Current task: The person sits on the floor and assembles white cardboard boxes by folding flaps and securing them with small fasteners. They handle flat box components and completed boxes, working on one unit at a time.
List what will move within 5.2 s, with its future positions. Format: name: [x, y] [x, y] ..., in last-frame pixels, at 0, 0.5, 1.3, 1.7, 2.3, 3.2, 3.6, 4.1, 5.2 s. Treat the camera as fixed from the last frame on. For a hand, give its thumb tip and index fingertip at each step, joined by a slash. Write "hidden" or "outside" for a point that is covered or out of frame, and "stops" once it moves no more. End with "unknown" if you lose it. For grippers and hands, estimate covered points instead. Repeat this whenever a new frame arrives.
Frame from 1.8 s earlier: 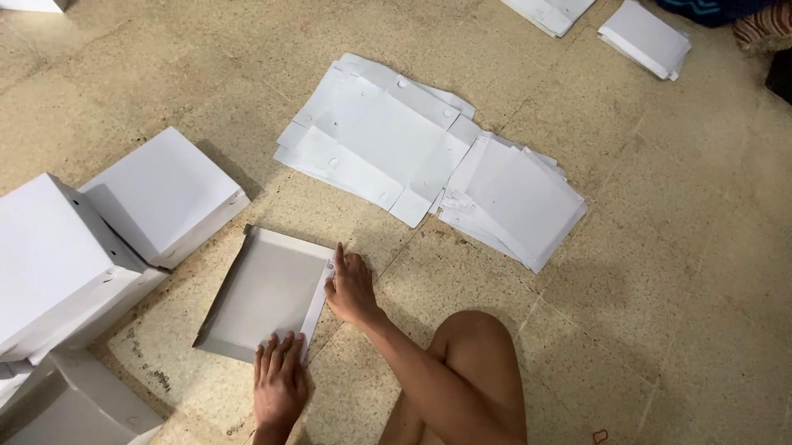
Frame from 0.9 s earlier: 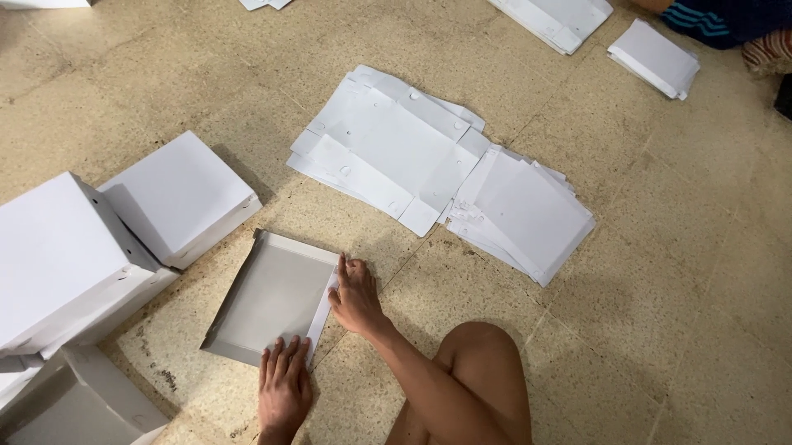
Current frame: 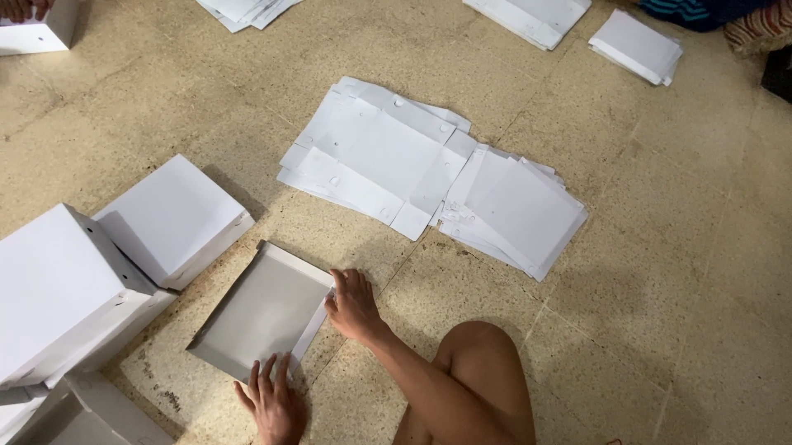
left hand: [290, 391]/[285, 356] [288, 381]/[288, 359] [291, 386]/[296, 362] [292, 388]/[296, 362] [290, 390]/[297, 363] [277, 386]/[251, 372] [256, 402]/[256, 393] [250, 397]/[255, 389] [246, 397]/[222, 384]
right hand: [330, 297]/[332, 271] [327, 295]/[331, 279] [329, 296]/[332, 279] [330, 297]/[331, 281] [331, 295]/[332, 284] [333, 287]/[336, 285] [323, 299]/[333, 303] [330, 310]/[327, 308] [325, 312]/[318, 304]

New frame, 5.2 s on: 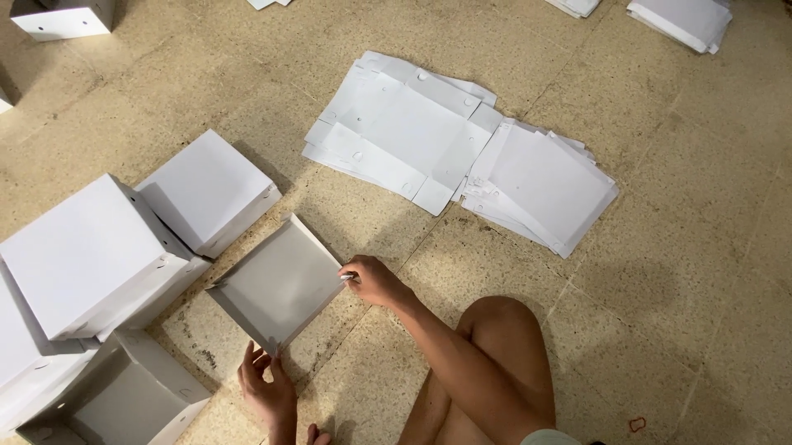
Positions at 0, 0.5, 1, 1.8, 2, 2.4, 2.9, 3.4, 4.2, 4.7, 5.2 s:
left hand: [273, 358]/[252, 343] [278, 349]/[267, 348] [280, 355]/[267, 348] [279, 357]/[268, 348] [278, 356]/[269, 348] [280, 354]/[268, 347] [279, 354]/[268, 348] [277, 361]/[276, 351] stops

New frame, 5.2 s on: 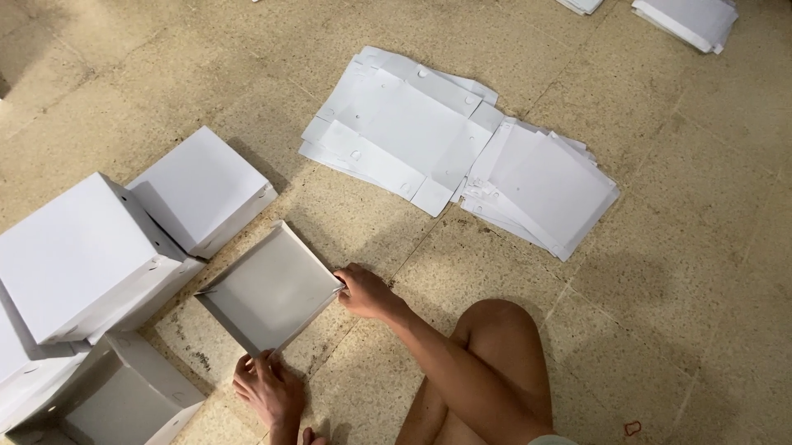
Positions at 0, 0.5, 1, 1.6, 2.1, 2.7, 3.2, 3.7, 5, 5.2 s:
left hand: [276, 361]/[273, 356] [274, 356]/[266, 358] [276, 363]/[270, 359] [276, 363]/[268, 357] [277, 360]/[264, 353] [276, 365]/[257, 355] stops

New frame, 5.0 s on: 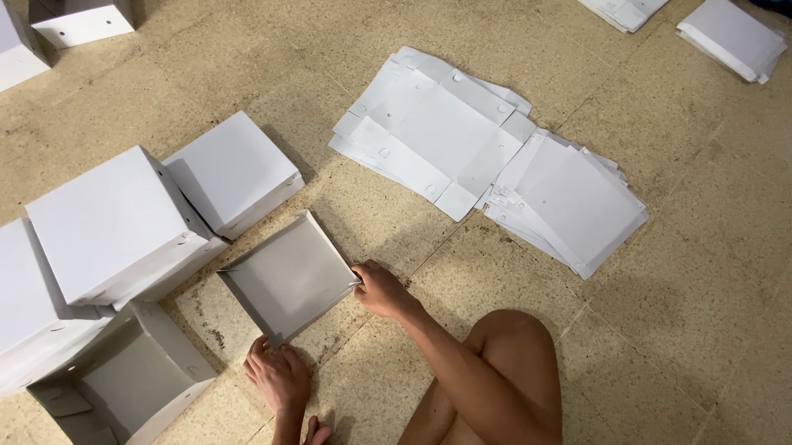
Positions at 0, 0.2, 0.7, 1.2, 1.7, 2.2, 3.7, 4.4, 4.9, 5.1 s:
shallow cardboard box lid: [290, 277] [289, 277] [288, 280] [288, 281] [290, 275] [295, 272] [296, 283] [309, 316] [288, 311] [287, 309]
left hand: [285, 350]/[268, 340] [286, 350]/[268, 339] [285, 350]/[260, 338] [288, 343]/[244, 343] [288, 341]/[267, 326] [285, 337]/[283, 332] [298, 369]/[310, 347] [356, 373]/[362, 369] [350, 359]/[348, 346] [345, 351]/[341, 343]
right hand: [356, 289]/[352, 268] [356, 289]/[352, 268] [355, 291]/[352, 267] [352, 292]/[349, 270] [355, 286]/[350, 264] [362, 285]/[356, 270] [362, 288]/[352, 277] [369, 350]/[367, 366] [340, 347]/[345, 336] [343, 343]/[342, 337]

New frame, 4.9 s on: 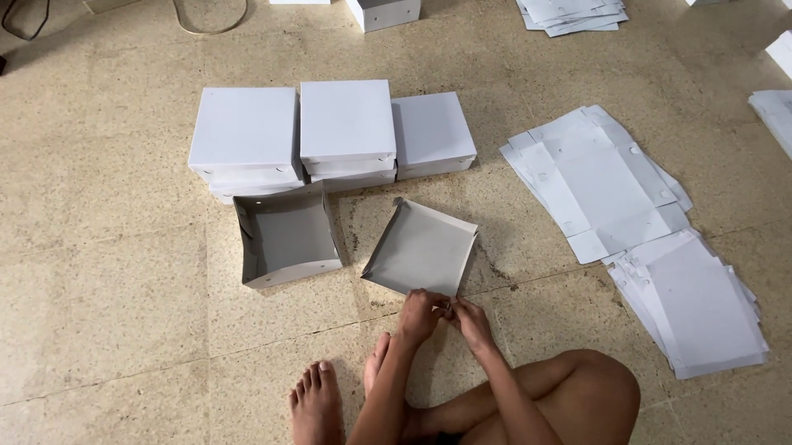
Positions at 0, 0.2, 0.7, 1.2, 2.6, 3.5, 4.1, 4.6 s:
left hand: [446, 313]/[449, 303] [445, 305]/[446, 297] [451, 295]/[453, 292] [449, 294]/[450, 293] [441, 295]/[442, 297] [432, 297]/[437, 296] [434, 297]/[435, 296] [450, 305]/[439, 303]

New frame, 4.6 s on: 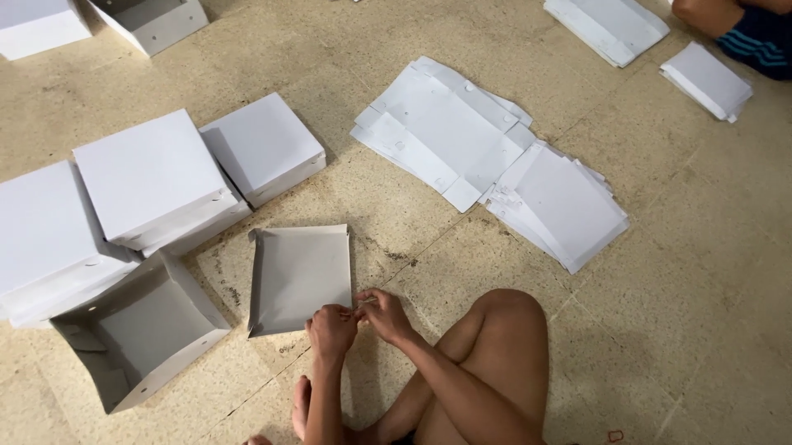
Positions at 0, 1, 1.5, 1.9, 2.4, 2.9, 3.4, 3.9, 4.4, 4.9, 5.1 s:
shallow cardboard box lid: [302, 279] [308, 265] [312, 268] [314, 265] [317, 263] [320, 262] [318, 262] [313, 263] [308, 266] [303, 276] [301, 288]
left hand: [361, 313]/[351, 315] [303, 330]/[309, 320] [304, 328]/[302, 309] [303, 324]/[269, 302] [303, 319]/[279, 298] [302, 316]/[288, 303] [292, 318]/[275, 303] [291, 322]/[277, 305] [325, 319]/[324, 279] [358, 295]/[361, 296] [361, 292]/[365, 293]
right hand: [362, 304]/[356, 299] [372, 293]/[389, 264] [367, 299]/[387, 262] [371, 297]/[377, 273] [367, 293]/[373, 277] [369, 290]/[374, 277] [368, 291]/[373, 282] [364, 292]/[367, 282] stops

